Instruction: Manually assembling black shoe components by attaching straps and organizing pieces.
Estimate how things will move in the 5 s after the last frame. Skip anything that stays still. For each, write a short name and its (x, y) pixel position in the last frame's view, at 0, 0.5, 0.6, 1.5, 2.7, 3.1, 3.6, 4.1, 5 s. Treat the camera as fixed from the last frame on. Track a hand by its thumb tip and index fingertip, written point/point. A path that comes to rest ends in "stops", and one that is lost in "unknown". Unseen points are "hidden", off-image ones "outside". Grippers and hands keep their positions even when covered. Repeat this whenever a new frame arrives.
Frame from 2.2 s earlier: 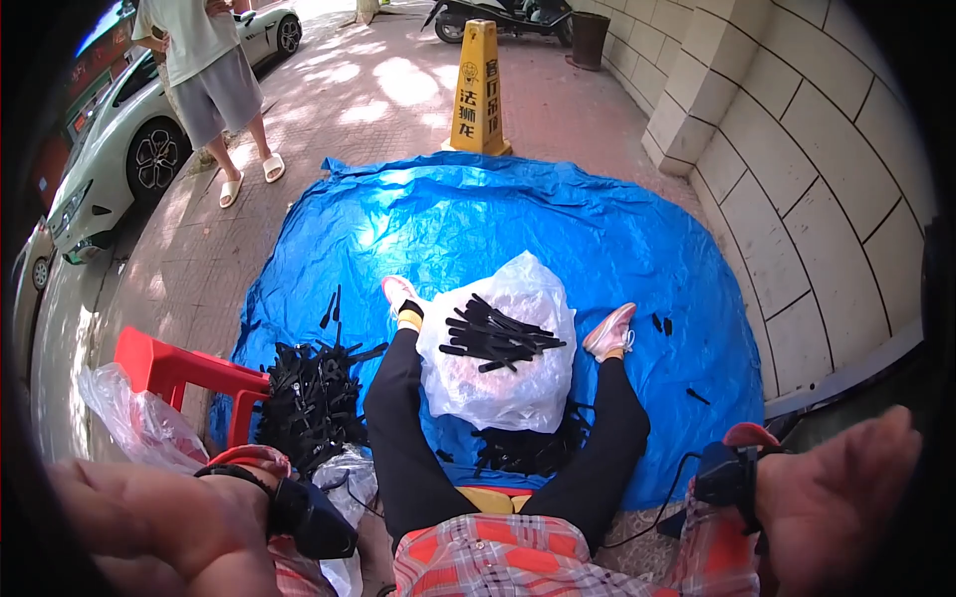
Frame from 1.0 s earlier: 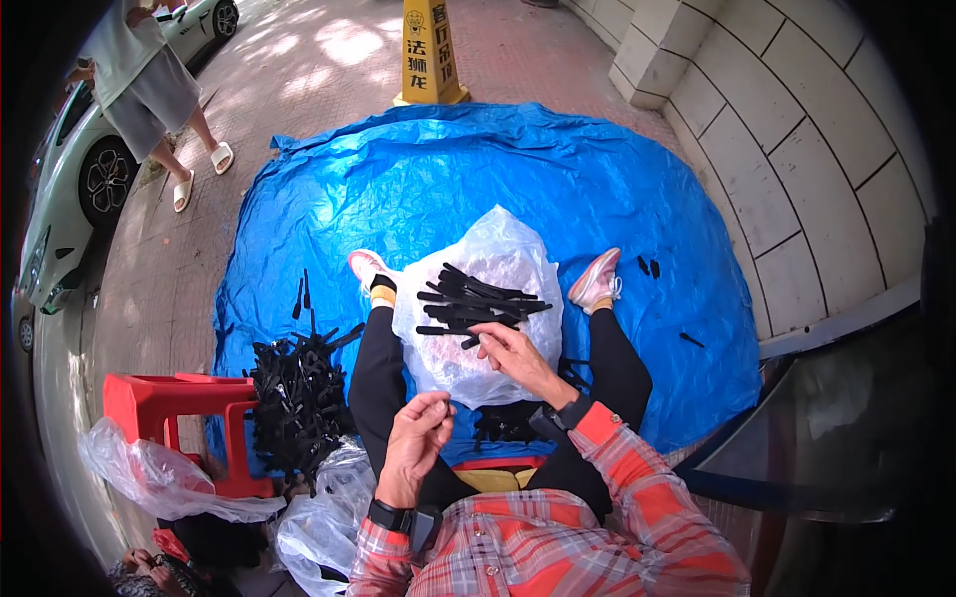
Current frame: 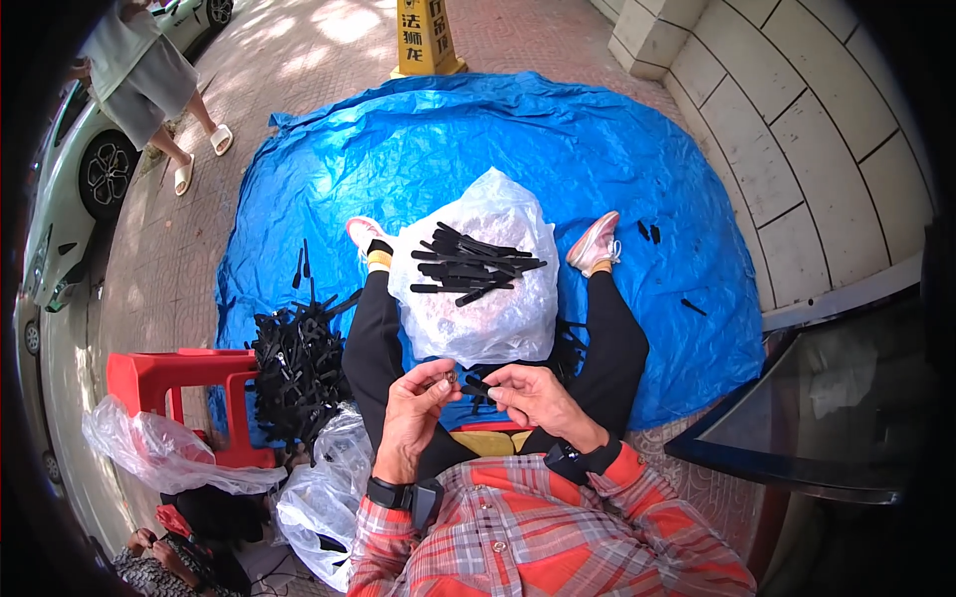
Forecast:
black strap: (478, 385) (465, 390) (462, 393) (280, 403) (419, 363) (478, 353) (481, 385) (471, 386) (494, 404)
small metal buckle: (450, 378) (475, 395) (474, 400) (221, 409) (387, 374) (457, 360) (488, 389) hidden hidden
left hand: (445, 378)/(449, 364) (469, 399)/(471, 383) (465, 400)/(467, 383) (200, 416)/(206, 390) (379, 375)/(380, 363) (453, 375)/(447, 353) (486, 409)/(483, 386) (476, 404)/(465, 393) (480, 421)/(478, 414)
right hand: (492, 393)/(485, 386) (486, 389)/(481, 382) (487, 398)/(484, 400) (751, 421)/(773, 328) unknown

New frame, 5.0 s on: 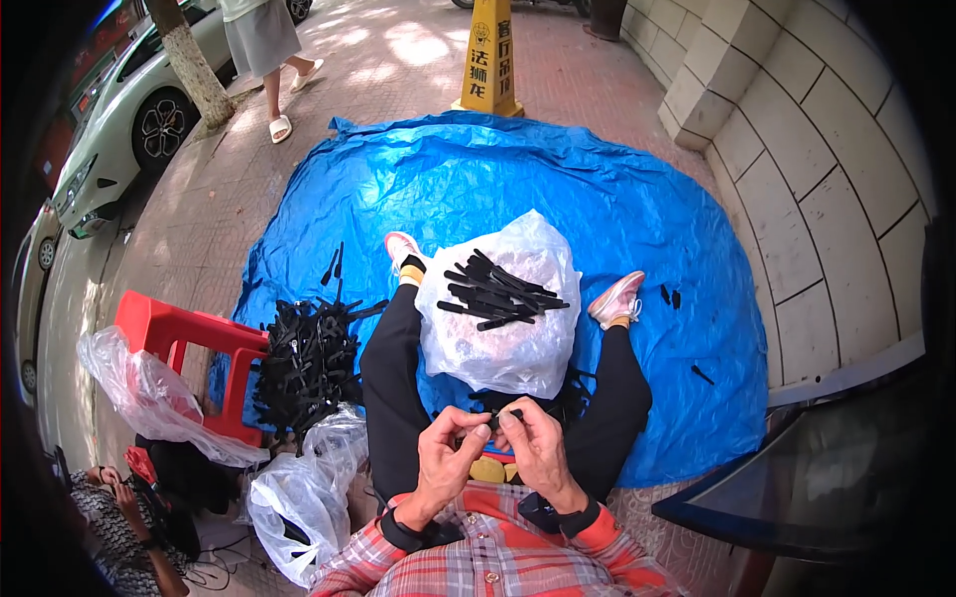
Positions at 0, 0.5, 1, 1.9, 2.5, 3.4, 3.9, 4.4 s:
black strap: (499, 419) (501, 427) (501, 428) (499, 424) (496, 420) (480, 434) (479, 439) (492, 449)
left hand: (484, 428)/(484, 422) (491, 429)/(491, 426) (489, 434)/(494, 426) (490, 430)/(491, 425) (476, 420)/(488, 416) (484, 445)/(484, 428) (487, 450)/(482, 437) (494, 459)/(493, 440)
right hand: (503, 417)/(499, 421) (509, 423)/(507, 427) (512, 424)/(503, 431) (506, 424)/(501, 428) (501, 451)/(493, 428) (494, 437)/(488, 438) (491, 432)/(484, 435) (502, 448)/(501, 435)

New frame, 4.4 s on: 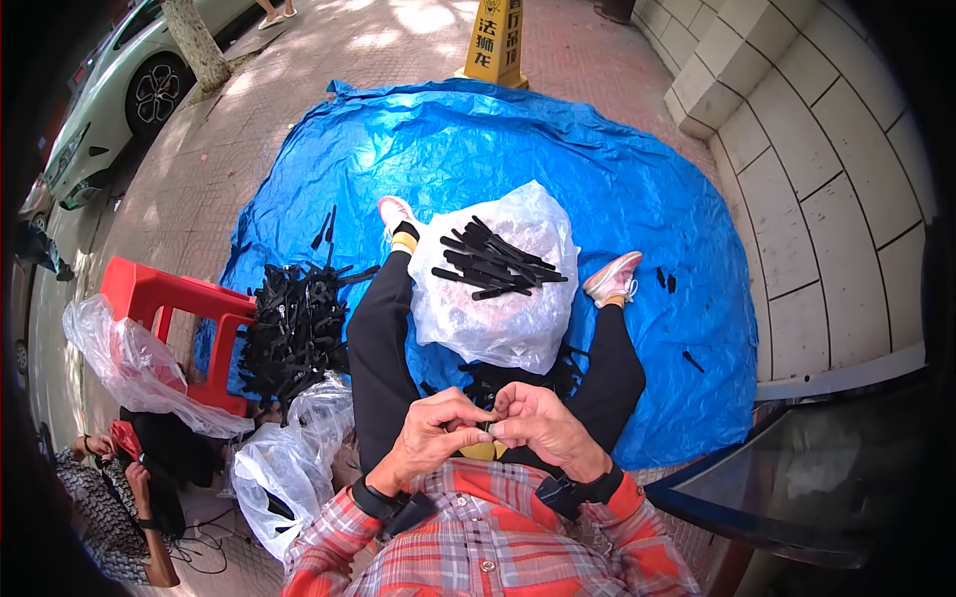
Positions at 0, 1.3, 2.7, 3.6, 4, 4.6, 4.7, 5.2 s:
black strap: (487, 425) (529, 383) hidden hidden hidden hidden hidden hidden
black strap: (493, 293) (493, 293) (475, 387) (467, 386) (481, 380) (488, 381) stops
left hand: (488, 436)/(488, 416) (456, 413)/(465, 403) (475, 396)/(480, 381) (471, 393)/(464, 380) (477, 392)/(468, 379) (478, 388)/(483, 381) stops
right hand: (498, 425)/(497, 410) (549, 389)/(546, 383) (495, 397)/(486, 383) (468, 387)/(481, 380) (477, 372)/(484, 378) (490, 374)/(487, 382) stops

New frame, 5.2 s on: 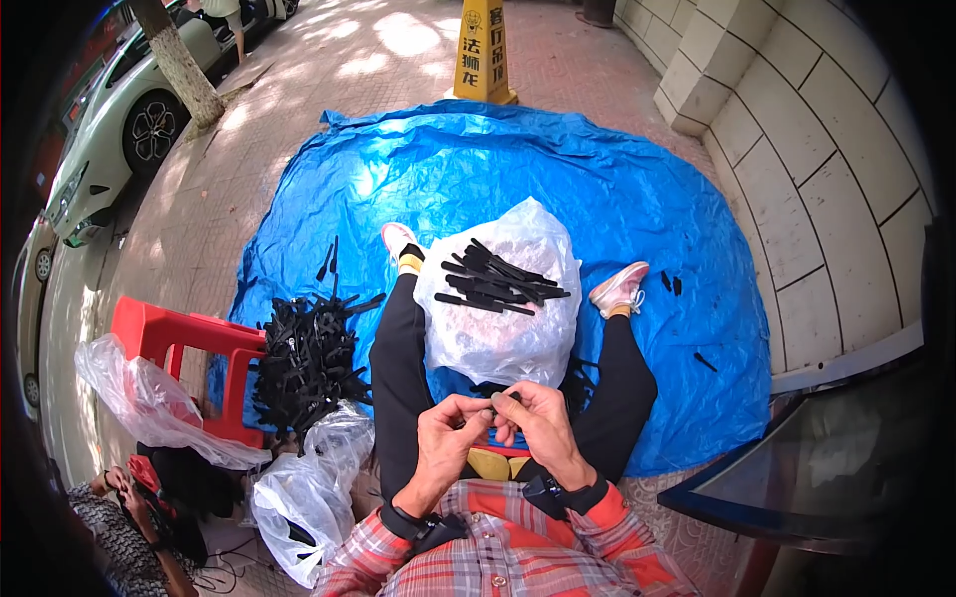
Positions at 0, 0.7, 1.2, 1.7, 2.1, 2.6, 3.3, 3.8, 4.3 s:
black strap: (497, 404) (500, 394) (482, 412) (485, 409) (498, 420) (494, 426) (482, 435) hidden hidden
left hand: (488, 411)/(490, 404) (471, 404)/(483, 393) (485, 423)/(486, 401) (488, 419)/(487, 406) (497, 425)/(498, 409) (498, 439)/(494, 409) (488, 440)/(488, 430) (459, 414)/(467, 411) (426, 394)/(434, 389)
right hand: (499, 396)/(494, 407) (497, 432)/(494, 404) (498, 419)/(496, 417) (492, 408)/(481, 405) (508, 410)/(509, 401) (501, 424)/(496, 431) (494, 441)/(501, 445) (531, 353)/(531, 346) (470, 304)/(469, 298)

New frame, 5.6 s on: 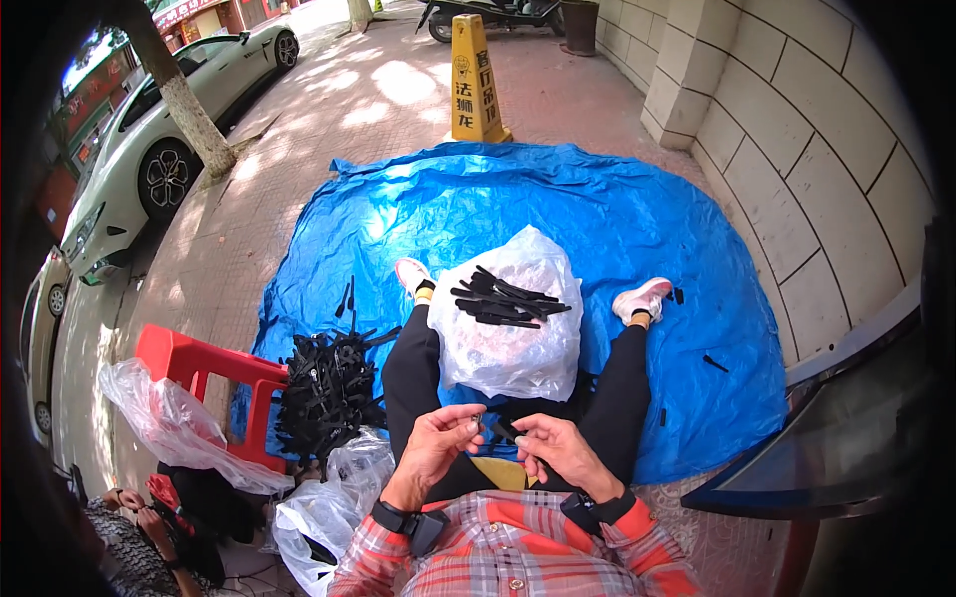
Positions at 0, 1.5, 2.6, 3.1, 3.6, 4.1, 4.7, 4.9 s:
black strap: (508, 433) (482, 421) (498, 411) (494, 401) (502, 410) stops
small metal buckle: (475, 424) (496, 425) hidden hidden hidden hidden hidden hidden
left hand: (473, 422)/(481, 409) (490, 432)/(495, 418) (501, 423)/(499, 412) (495, 418)/(491, 403) (489, 417)/(491, 409) (494, 415)/(500, 409) (493, 424)/(498, 418) (494, 426)/(498, 423)
right hand: (520, 441)/(511, 431) (503, 420)/(501, 429) (499, 406)/(510, 407) (499, 399)/(500, 406) (503, 409)/(501, 414) (511, 400)/(508, 410) (505, 411)/(503, 419) (504, 413)/(504, 422)

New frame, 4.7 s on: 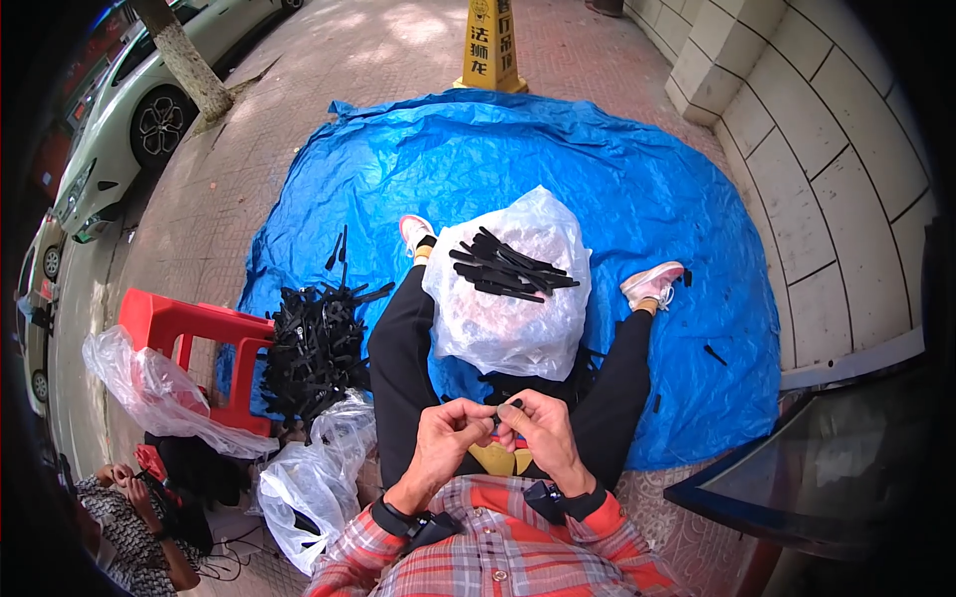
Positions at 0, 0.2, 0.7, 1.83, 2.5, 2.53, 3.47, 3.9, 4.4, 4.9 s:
black strap: (502, 410) (501, 412) (501, 412) (487, 432) (487, 417) (487, 417) (493, 433) (494, 428) (502, 418) (516, 418)
left hand: (489, 420)/(494, 413) (490, 422)/(494, 418) (492, 421)/(496, 416) (491, 433)/(496, 418) (491, 430)/(492, 410) (491, 430)/(492, 411) (506, 442)/(503, 426) (511, 442)/(508, 424) (503, 422)/(509, 411) (510, 425)/(512, 412)
right hand: (503, 407)/(500, 415) (502, 409)/(500, 418) (496, 413)/(496, 419) (496, 428)/(499, 420) (504, 411)/(494, 410) (506, 406)/(495, 404) (509, 426)/(507, 421) (512, 428)/(510, 443) (511, 414)/(515, 429) (528, 422)/(528, 422)

